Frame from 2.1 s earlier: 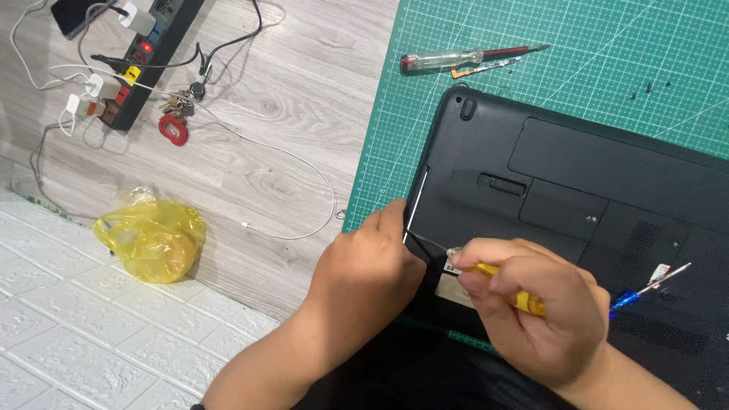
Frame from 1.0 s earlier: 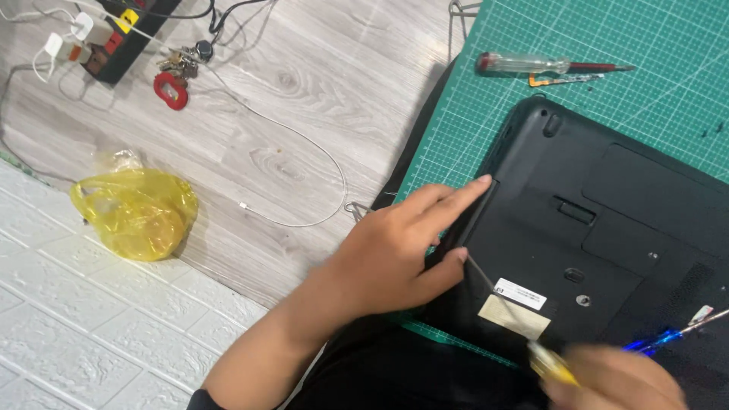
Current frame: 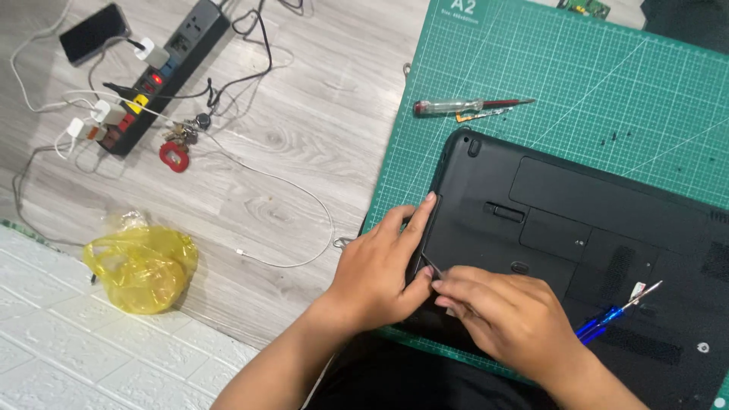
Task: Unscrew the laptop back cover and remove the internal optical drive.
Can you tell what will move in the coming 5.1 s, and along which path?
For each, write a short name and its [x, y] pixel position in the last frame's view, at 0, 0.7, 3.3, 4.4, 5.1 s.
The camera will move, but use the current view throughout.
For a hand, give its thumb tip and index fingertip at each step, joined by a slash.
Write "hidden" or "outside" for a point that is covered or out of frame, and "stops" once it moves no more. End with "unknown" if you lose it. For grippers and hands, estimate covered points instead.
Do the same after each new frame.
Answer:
metal screwdriver shaft: [433, 268] [577, 335] hidden hidden hidden
left hand: [428, 271]/[427, 196] [421, 267]/[426, 201] [406, 281]/[414, 225] [407, 274]/[403, 207] [395, 282]/[390, 214]
right hand: [442, 306]/[447, 285] [631, 334]/[628, 324] unknown

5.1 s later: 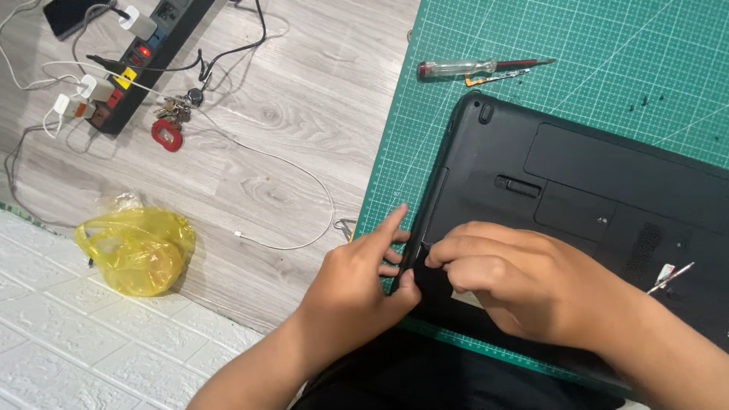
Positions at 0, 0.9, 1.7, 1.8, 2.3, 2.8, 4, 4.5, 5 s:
purple precision screwdriver: [442, 262] [456, 278] [541, 234] [536, 260] [489, 287] [470, 307] [595, 334] [615, 380] [628, 390]
silver optical drive: [426, 219] [428, 224] [432, 220] [433, 220] [436, 218] [436, 218] [425, 212] [427, 194] [429, 223]
left hand: [408, 281]/[403, 206] [416, 279]/[412, 215] [428, 283]/[411, 239] [418, 271]/[407, 223] [399, 296]/[418, 220] [399, 301]/[412, 216] [418, 263]/[412, 184] [421, 226]/[407, 198] [439, 196]/[432, 184]
right hand: [459, 287]/[454, 275] [456, 296]/[476, 301] [532, 250]/[538, 214] [519, 270]/[548, 226] [478, 295]/[512, 287] [466, 317]/[519, 344] [635, 383]/[611, 350] [652, 405]/[636, 384] [626, 401]/[678, 408]

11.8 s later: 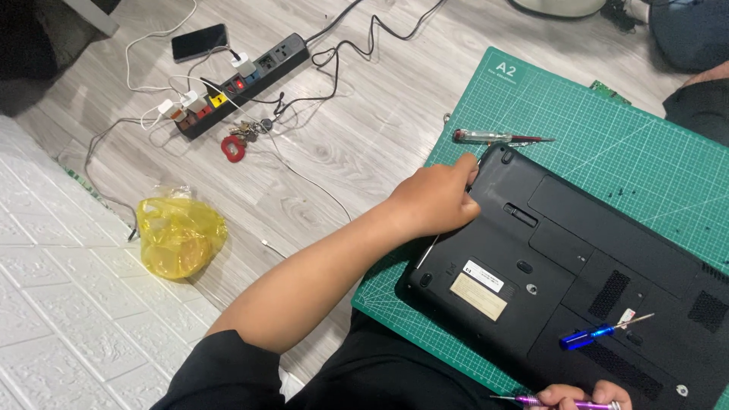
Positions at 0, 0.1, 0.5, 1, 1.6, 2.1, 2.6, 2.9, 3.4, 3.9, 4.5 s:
purple precision screwdriver: hidden [564, 407] [568, 406] outside outside outside outside outside stops
curved metal tweezers: hidden hidden hidden hidden hidden hidden hidden hidden hidden [570, 293] [468, 213]
silver optical drive: [434, 241] [436, 244] [441, 235] [434, 243] [431, 244] [453, 229] [422, 250] [430, 251] [446, 240] [457, 229] [450, 229]
left hand: [465, 203]/[465, 181] [464, 204]/[470, 185] [466, 210]/[467, 183] [463, 198]/[456, 187] [464, 200]/[460, 178] [454, 226]/[462, 198] [432, 248]/[429, 211] [442, 252]/[439, 210] [454, 244]/[452, 206] [445, 241]/[448, 204] [445, 249]/[435, 222]

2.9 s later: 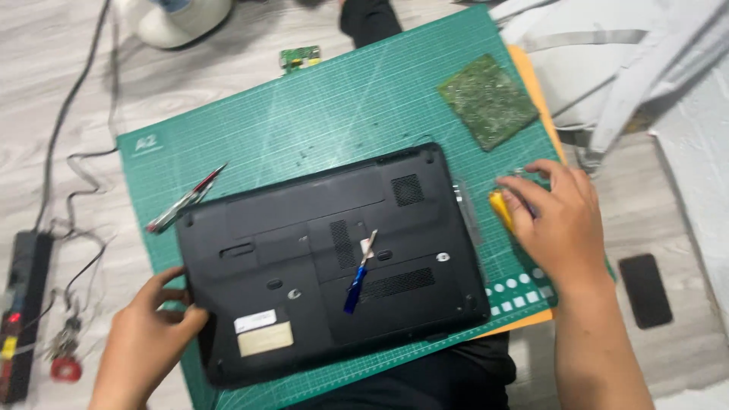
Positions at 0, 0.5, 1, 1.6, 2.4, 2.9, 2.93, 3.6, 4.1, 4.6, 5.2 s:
curved metal tweezers: hidden hidden [332, 243] [176, 274] [165, 280] [155, 283] [155, 283] [198, 255] [209, 256] [221, 252] [301, 214]
silver optical drive: [196, 319] [187, 308] [174, 300] [190, 291] [184, 294] [162, 300] [159, 300] [157, 306] [168, 307] [112, 329] [146, 289]
left hand: [200, 315]/[182, 276] [187, 311]/[176, 270] [168, 321]/[159, 279] [193, 316]/[177, 294] [176, 344]/[162, 317] [174, 348]/[156, 310] [167, 345]/[152, 310] [137, 336]/[149, 313] [159, 311]/[166, 303] [70, 339]/[79, 310] [19, 341]/[12, 290]
right hand: [506, 199]/[503, 180] [534, 165]/[533, 155] [368, 255]/[335, 240] [208, 267]/[166, 272] [186, 269]/[161, 273] [179, 273]/[152, 278] [179, 273]/[152, 278] [215, 253]/[191, 246] [220, 256]/[207, 250] [230, 254]/[220, 247] [283, 272]/[258, 221]

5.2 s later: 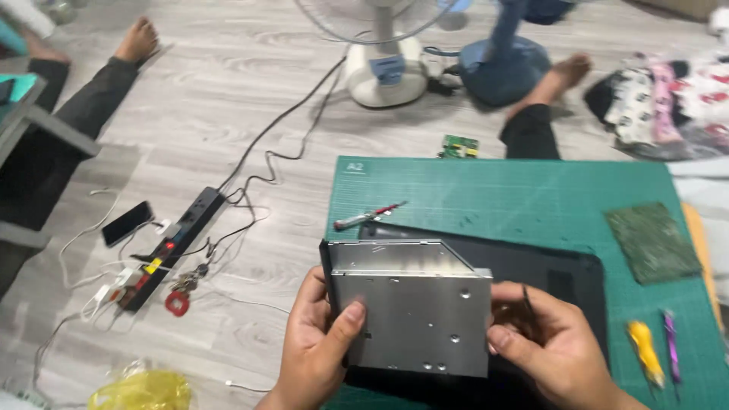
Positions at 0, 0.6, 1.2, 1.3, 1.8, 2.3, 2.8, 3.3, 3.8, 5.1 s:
curved metal tweezers: [527, 305] outside [645, 403] [603, 364] outside outside outside [598, 402] outside hidden
silver optical drive: [410, 310] [510, 386] outside [513, 396] [493, 394] [493, 395] [478, 384] [489, 383] [503, 391] [555, 385]
left hand: [359, 312]/[356, 276] [467, 374]/[460, 304] outside outside [443, 395]/[455, 407] outside/[451, 346] [444, 388]/[443, 355] [473, 399]/[488, 374] [481, 402]/[494, 370] [518, 403]/[515, 361]
right hand: [495, 343]/[481, 293] outside/[563, 388] outside/[583, 360] [600, 379]/[553, 331] outside/[551, 374] outside/[556, 377] outside/[541, 365] [566, 402]/[546, 364] [574, 409]/[549, 372] unknown

